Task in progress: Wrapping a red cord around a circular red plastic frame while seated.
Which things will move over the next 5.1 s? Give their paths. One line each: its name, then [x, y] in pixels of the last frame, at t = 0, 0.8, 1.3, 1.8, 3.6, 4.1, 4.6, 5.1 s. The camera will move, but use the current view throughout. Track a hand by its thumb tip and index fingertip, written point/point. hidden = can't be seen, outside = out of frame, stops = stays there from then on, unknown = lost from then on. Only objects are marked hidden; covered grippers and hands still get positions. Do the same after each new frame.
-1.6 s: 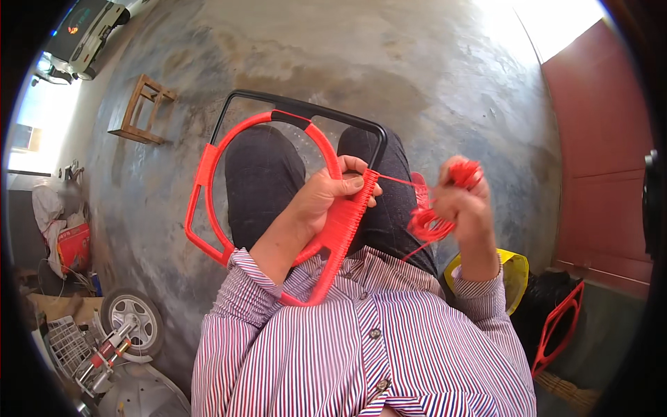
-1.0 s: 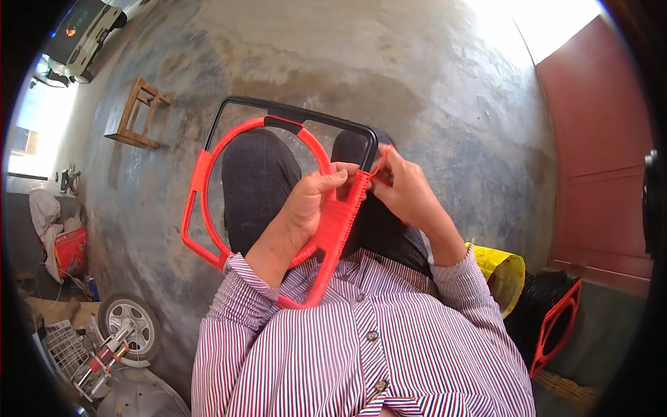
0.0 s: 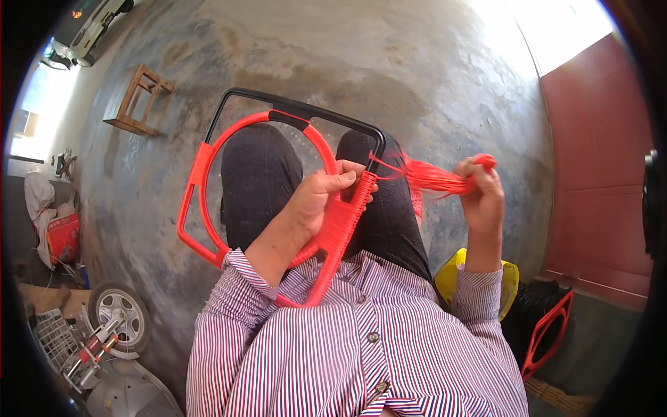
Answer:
bundle of red cord: [446, 177] [414, 202] [419, 215] [426, 197] [377, 140] stops
left hand: [351, 172]/[362, 170] [347, 168]/[361, 168] [342, 167]/[357, 164] [338, 165]/[351, 162] [333, 159]/[363, 161] [340, 160]/[365, 156] [339, 167]/[360, 166] [348, 170]/[369, 175]
right hand: [481, 164]/[473, 164] [400, 192]/[404, 204] [406, 208]/[415, 224] [418, 189]/[416, 187] [380, 174]/[374, 162] [366, 163]/[360, 156] [367, 161]/[363, 151] [375, 166]/[372, 152]

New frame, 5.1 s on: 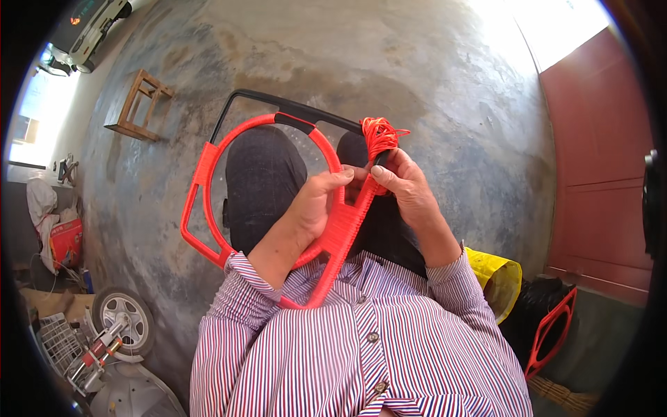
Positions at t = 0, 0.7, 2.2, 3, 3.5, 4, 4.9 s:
bundle of red cord: [379, 141] [420, 186] [505, 195] [386, 180] [392, 135] [497, 198] [424, 210]
left hand: [349, 171]/[370, 175] [357, 176]/[370, 174] [355, 172]/[365, 168] [355, 177]/[366, 174] [359, 175]/[369, 171] [354, 175]/[366, 169] [350, 181]/[363, 158]
right hand: [375, 167]/[372, 152] [454, 184]/[443, 181] [534, 161]/[530, 165] [383, 172]/[377, 140] [414, 138]/[415, 127] [521, 180]/[515, 188] [413, 208]/[416, 222]

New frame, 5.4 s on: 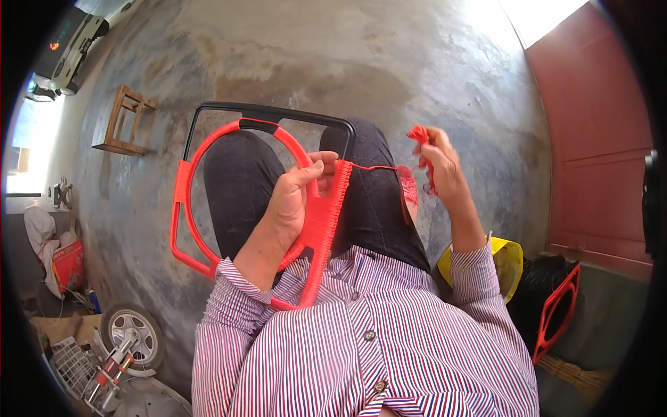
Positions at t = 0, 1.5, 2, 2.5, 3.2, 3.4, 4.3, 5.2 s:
red and black ring frame: [317, 220] [321, 218] [321, 221] [322, 220] [322, 218] [324, 221] [310, 241] [305, 231]
bundle of red cord: [423, 151] [336, 122] [383, 156] [548, 199] [407, 184] [426, 186] [362, 185] [504, 199]
left hand: [318, 163]/[331, 154] [304, 152]/[339, 144] [316, 157]/[346, 153] [329, 162]/[349, 155] [339, 172]/[347, 156] [340, 171]/[350, 161] [334, 195]/[341, 185] [321, 180]/[331, 170]
right hand: [421, 146]/[417, 139] [386, 131]/[376, 134] [399, 149]/[404, 151] [573, 181]/[565, 182] [393, 179]/[394, 173] [422, 176]/[422, 165] [359, 180]/[354, 135] [526, 172]/[519, 175]

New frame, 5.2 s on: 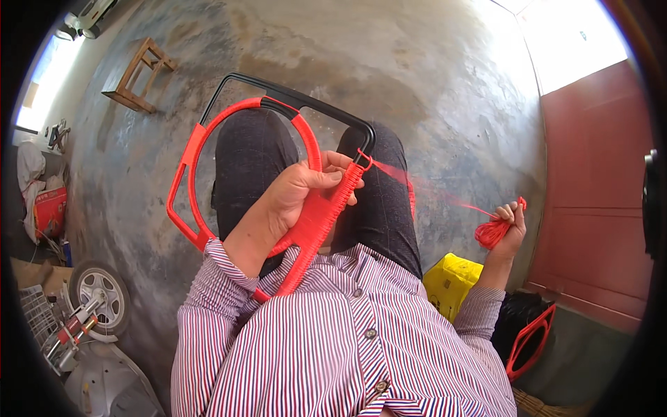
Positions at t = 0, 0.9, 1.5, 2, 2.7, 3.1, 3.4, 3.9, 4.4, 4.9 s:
bundle of red cord: [498, 226] [414, 211] [344, 152] [338, 135] [380, 199] [382, 196] [403, 186] [502, 230] [422, 216] [426, 206]
left hand: [340, 173]/[350, 166] [339, 180]/[353, 166] [312, 146]/[320, 132] [324, 148]/[356, 146] [344, 166]/[364, 171] [346, 168]/[362, 174] [345, 170]/[361, 173] [351, 175]/[365, 175] [349, 172]/[363, 170] [343, 162]/[359, 167]
right hand: [522, 205]/[516, 207] [401, 211]/[405, 221] [362, 152]/[354, 142] [377, 168]/[378, 155] [413, 173]/[427, 154] [376, 199]/[385, 185] [438, 196]/[435, 190] [525, 202]/[521, 197] [407, 213]/[411, 208] [427, 209]/[420, 191]

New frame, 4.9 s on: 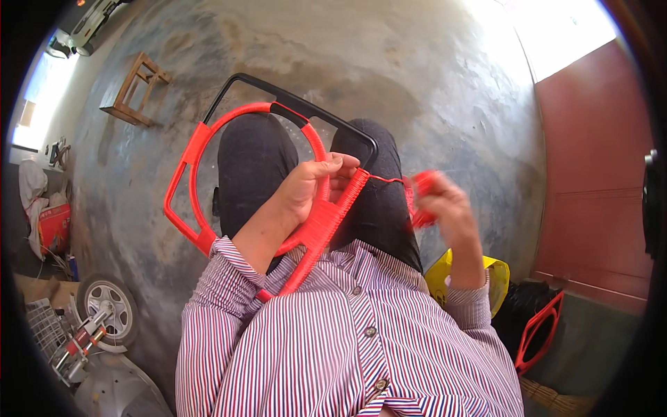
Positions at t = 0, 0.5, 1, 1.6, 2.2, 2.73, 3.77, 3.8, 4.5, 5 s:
bundle of red cord: [423, 198] [368, 165] [412, 203] [393, 196] [420, 180] [378, 141] [500, 215] [499, 211] [438, 198] [501, 198]
left hand: [339, 159]/[355, 163] [340, 160]/[352, 166] [341, 163]/[359, 170] [346, 172]/[363, 167] [340, 164]/[353, 162] [327, 154]/[346, 145] [345, 164]/[364, 168] [347, 165]/[365, 168] [348, 172]/[361, 167] [343, 169]/[355, 168]
right hand: [424, 202]/[416, 184] [360, 156]/[356, 131] [425, 190]/[424, 192] [384, 194]/[383, 196] [420, 165]/[417, 161] [375, 137]/[379, 126] [513, 185]/[503, 176] [514, 174]/[505, 168] [428, 191]/[431, 187] [520, 189]/[515, 169]

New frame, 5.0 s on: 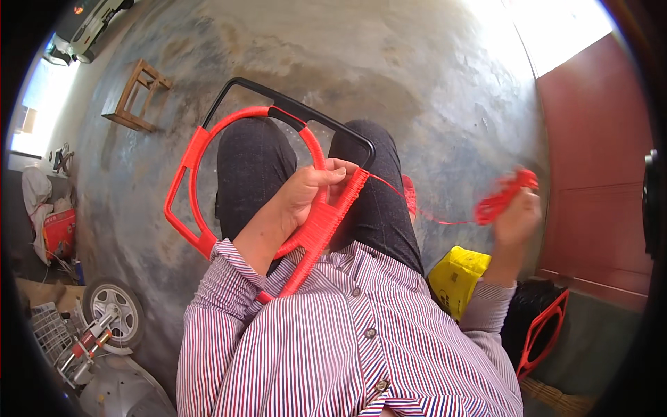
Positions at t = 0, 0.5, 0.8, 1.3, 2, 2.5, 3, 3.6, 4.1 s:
bundle of red cord: [504, 196] [377, 176] [379, 164] [434, 216] [395, 189] [422, 211] [356, 149] [375, 150] [368, 140]
left hand: [341, 170]/[354, 170] [344, 170]/[358, 174] [344, 174]/[356, 175] [347, 174]/[360, 176] [345, 174]/[366, 168] [341, 183]/[361, 171] [319, 156]/[326, 143] [329, 158]/[359, 156] [327, 157]/[360, 154]
right hand: [523, 187]/[518, 167] [373, 170]/[367, 132] [369, 145]/[367, 139] [427, 208]/[425, 206] [390, 192]/[387, 195] [405, 210]/[410, 226] [372, 154]/[363, 143] [387, 172]/[388, 155] [379, 179]/[381, 175]

